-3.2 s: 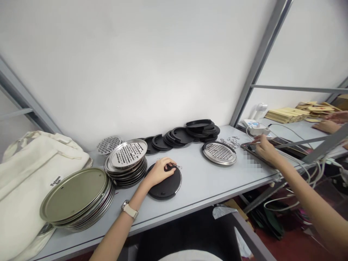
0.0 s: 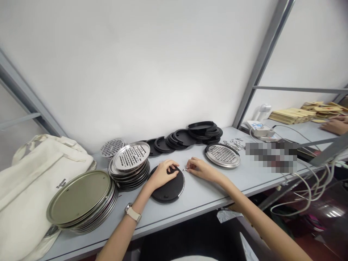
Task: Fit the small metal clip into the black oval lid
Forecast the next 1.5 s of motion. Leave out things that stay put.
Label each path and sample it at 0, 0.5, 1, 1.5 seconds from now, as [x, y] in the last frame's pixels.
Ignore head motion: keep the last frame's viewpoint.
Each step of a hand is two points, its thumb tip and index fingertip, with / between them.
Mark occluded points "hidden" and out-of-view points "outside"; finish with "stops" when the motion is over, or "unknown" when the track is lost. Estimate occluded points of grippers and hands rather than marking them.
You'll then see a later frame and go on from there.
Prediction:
small metal clip: [184, 170] [180, 159] [180, 160] [177, 161]
left hand: [178, 172]/[180, 167] [180, 160]/[181, 159] [177, 160]/[178, 159] [176, 159]/[178, 159]
right hand: [188, 170]/[188, 170] [182, 161]/[183, 162] [183, 158]/[181, 158] [179, 163]/[178, 167]

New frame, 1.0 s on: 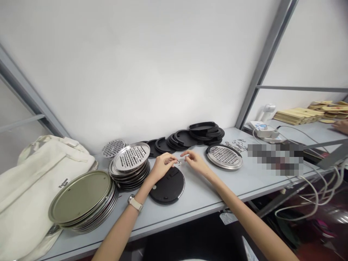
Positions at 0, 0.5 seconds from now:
right hand: [183, 158]/[181, 159] [179, 163]/[178, 168]

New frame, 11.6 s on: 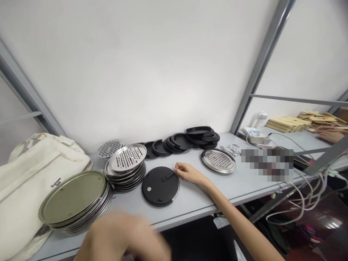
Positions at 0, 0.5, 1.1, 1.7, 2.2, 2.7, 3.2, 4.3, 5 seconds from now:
left hand: [171, 248]/[167, 241] [175, 174]/[174, 176] [171, 176]/[169, 175] [171, 176]/[169, 173] [171, 175]/[172, 170] [171, 174]/[174, 169] [171, 174]/[175, 169] [174, 171]/[178, 167] [175, 171]/[179, 166]

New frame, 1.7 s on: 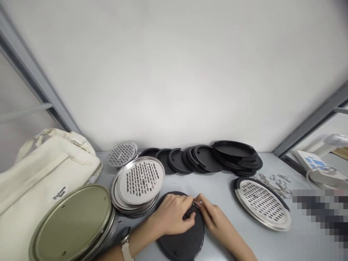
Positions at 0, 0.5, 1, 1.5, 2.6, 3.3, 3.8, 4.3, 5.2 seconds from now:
small metal clip: [195, 203] [195, 203] [196, 202] [200, 205] [202, 201] [204, 201] [202, 201] [204, 201] [200, 202]
left hand: [191, 214]/[190, 209] [192, 214]/[193, 205] [192, 212]/[197, 203] [193, 213]/[199, 206] [197, 208]/[203, 202] [199, 209]/[205, 203] [199, 210]/[207, 199] [199, 210]/[208, 203] [197, 210]/[197, 207]
right hand: [198, 204]/[194, 205] [196, 201]/[198, 208] [199, 202]/[201, 213] [202, 209]/[205, 220] [204, 203]/[205, 212] [205, 206]/[204, 212] [204, 206]/[202, 209] [204, 206]/[203, 212] [202, 205]/[202, 212]

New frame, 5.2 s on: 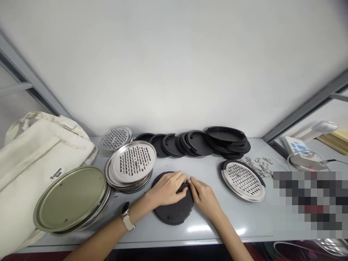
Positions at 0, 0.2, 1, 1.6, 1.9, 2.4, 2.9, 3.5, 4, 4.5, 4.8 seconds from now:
right hand: [190, 182]/[189, 189] [191, 183]/[189, 188] [190, 185]/[193, 192] [191, 186]/[194, 193] [191, 186]/[193, 193] [190, 187]/[193, 194] [190, 187]/[192, 193] [192, 185]/[193, 192] [191, 186]/[193, 194] [195, 184]/[197, 193] [191, 184]/[192, 190]

